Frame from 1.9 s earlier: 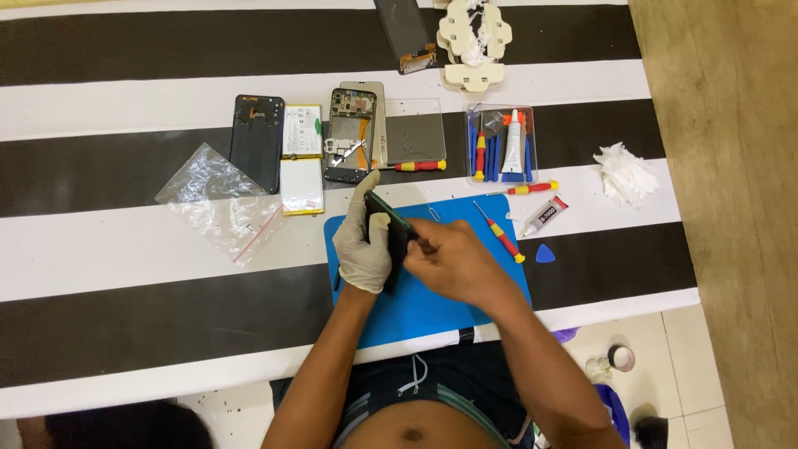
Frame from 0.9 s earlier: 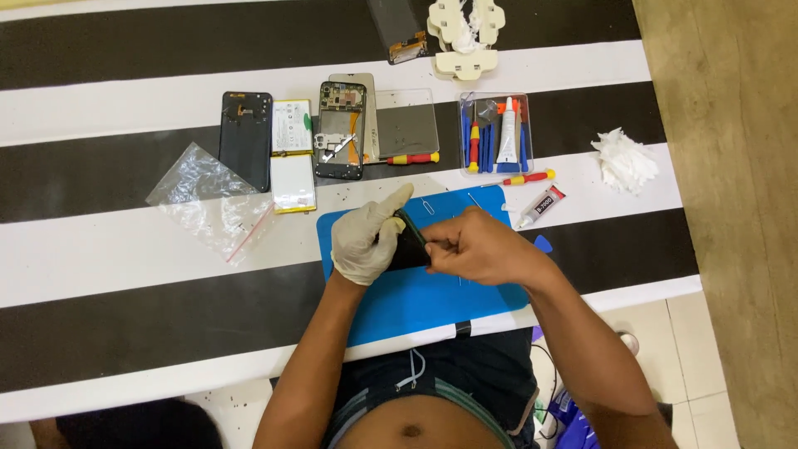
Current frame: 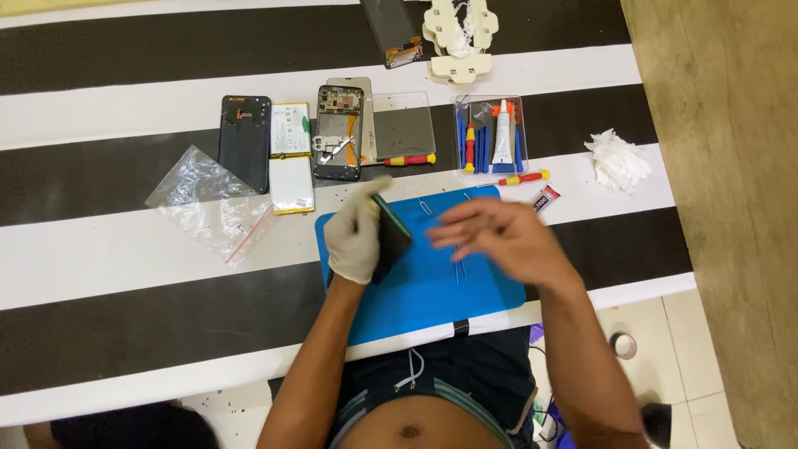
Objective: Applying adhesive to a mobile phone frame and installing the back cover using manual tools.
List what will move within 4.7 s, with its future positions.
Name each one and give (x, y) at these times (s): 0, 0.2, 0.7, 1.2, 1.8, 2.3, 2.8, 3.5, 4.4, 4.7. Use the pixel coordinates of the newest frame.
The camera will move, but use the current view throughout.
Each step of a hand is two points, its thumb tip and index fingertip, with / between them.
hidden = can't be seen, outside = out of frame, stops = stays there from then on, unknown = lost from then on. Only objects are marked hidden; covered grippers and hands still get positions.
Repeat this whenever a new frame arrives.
dark green smartphone: (389, 236) (375, 229) (368, 227) (369, 227) (360, 229) (367, 224) (380, 223) (353, 208) (371, 215) (382, 218)
blue triangular pry pick: (537, 244) (537, 244) (537, 244) (537, 244) (537, 244) (537, 244) (510, 230) (362, 207) (395, 215) (399, 216)
left hand: (371, 205)/(384, 186) (346, 171)/(362, 160) (340, 184)/(375, 190) (341, 199)/(372, 192) (337, 194)/(368, 187) (344, 190)/(360, 170) (354, 204)/(350, 159) (365, 213)/(326, 167) (408, 218)/(352, 191) (411, 212)/(364, 186)
right hand: (476, 237)/(444, 223) (524, 221)/(508, 226) (426, 226)/(431, 212) (429, 218)/(430, 212) (501, 168)/(497, 155) (536, 217)/(549, 216) (497, 232)/(509, 229) (372, 204)/(365, 203) (404, 217)/(399, 214) (405, 212)/(399, 212)

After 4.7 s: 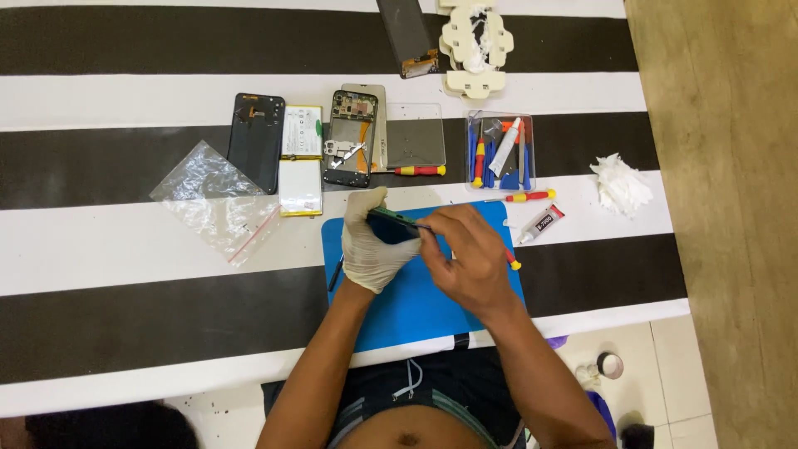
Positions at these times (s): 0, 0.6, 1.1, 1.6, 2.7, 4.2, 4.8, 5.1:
dark green smartphone: (393, 224) (402, 216) (404, 219) (406, 218) (399, 214) (422, 217) (410, 211) (408, 206)
blue triangular pry pick: (420, 226) (428, 221) (438, 221) (431, 214) hidden (422, 219) hidden hidden
left hand: (421, 220)/(378, 191) (430, 222)/(392, 181) (433, 228)/(395, 191) (430, 224)/(401, 198) (409, 206)/(404, 202) (420, 204)/(420, 201) (411, 199)/(402, 200) (408, 198)/(397, 198)
right hand: (423, 221)/(418, 221) (433, 219)/(428, 220) (438, 216)/(430, 216) (439, 221)/(432, 221) (419, 214)/(414, 216) (429, 221)/(426, 221) (444, 211)/(438, 207) (440, 207)/(434, 203)

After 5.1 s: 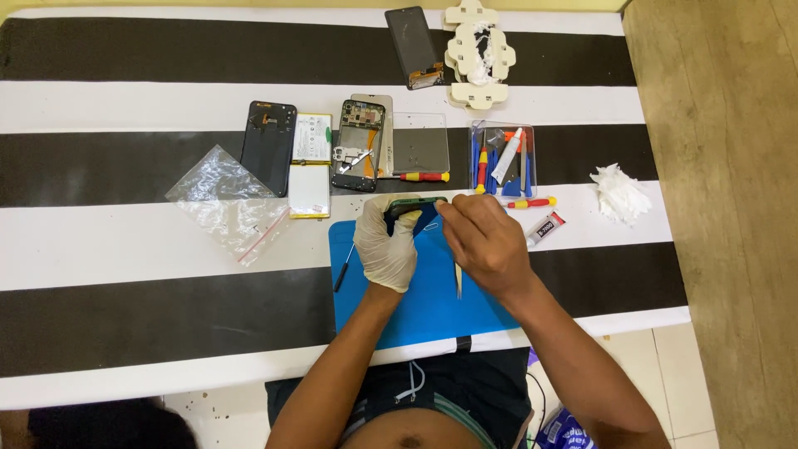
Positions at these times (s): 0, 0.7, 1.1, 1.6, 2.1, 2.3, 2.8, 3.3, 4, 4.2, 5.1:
dark green smartphone: (413, 210) (406, 210) (408, 211) (413, 207) (411, 208) (406, 209) (398, 219) (395, 220) (376, 226) stops
blue triangular pry pick: hidden hidden hidden hidden hidden hidden hidden (410, 206) (422, 238) stops
left hand: (413, 202)/(402, 202) (405, 202)/(393, 200) (409, 202)/(397, 201) (414, 199)/(405, 199) (409, 202)/(405, 202) (408, 202)/(403, 200) (407, 210)/(401, 189) (419, 222)/(380, 181) (389, 206)/(344, 173) (366, 193)/(338, 171) (359, 187)/(339, 176)
right hand: (444, 210)/(438, 206) (457, 211)/(452, 206) (446, 212)/(439, 207) (443, 207)/(436, 205) (434, 209)/(425, 210) (429, 203)/(420, 204) (423, 215)/(415, 217) (412, 212)/(406, 205) (427, 236)/(429, 211) (406, 247)/(400, 210) (413, 275)/(396, 250)

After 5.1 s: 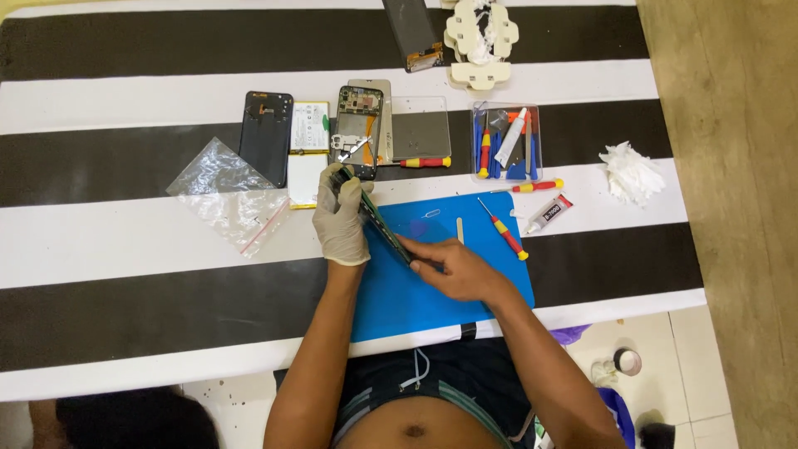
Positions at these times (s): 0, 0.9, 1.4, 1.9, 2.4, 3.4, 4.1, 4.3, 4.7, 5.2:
dark green smartphone: (375, 220) (375, 220) (377, 222) (380, 225) (382, 223) (373, 221) (371, 220) (370, 222) (364, 209) (358, 209)
left hand: (357, 176)/(338, 165) (353, 171)/(334, 167) (352, 175)/(326, 176) (362, 176)/(330, 173) (374, 178)/(339, 168) (400, 216)/(329, 168) (386, 214)/(325, 165) (379, 207)/(320, 166) (370, 195)/(311, 163) (368, 196)/(306, 167)
right hand: (415, 264)/(397, 239) (415, 264)/(398, 238) (417, 259)/(403, 232) (419, 263)/(403, 239) (427, 262)/(407, 239) (410, 260)/(396, 243) (415, 256)/(403, 241) (467, 246)/(465, 236) (433, 243)/(426, 228) (424, 239)/(422, 235)

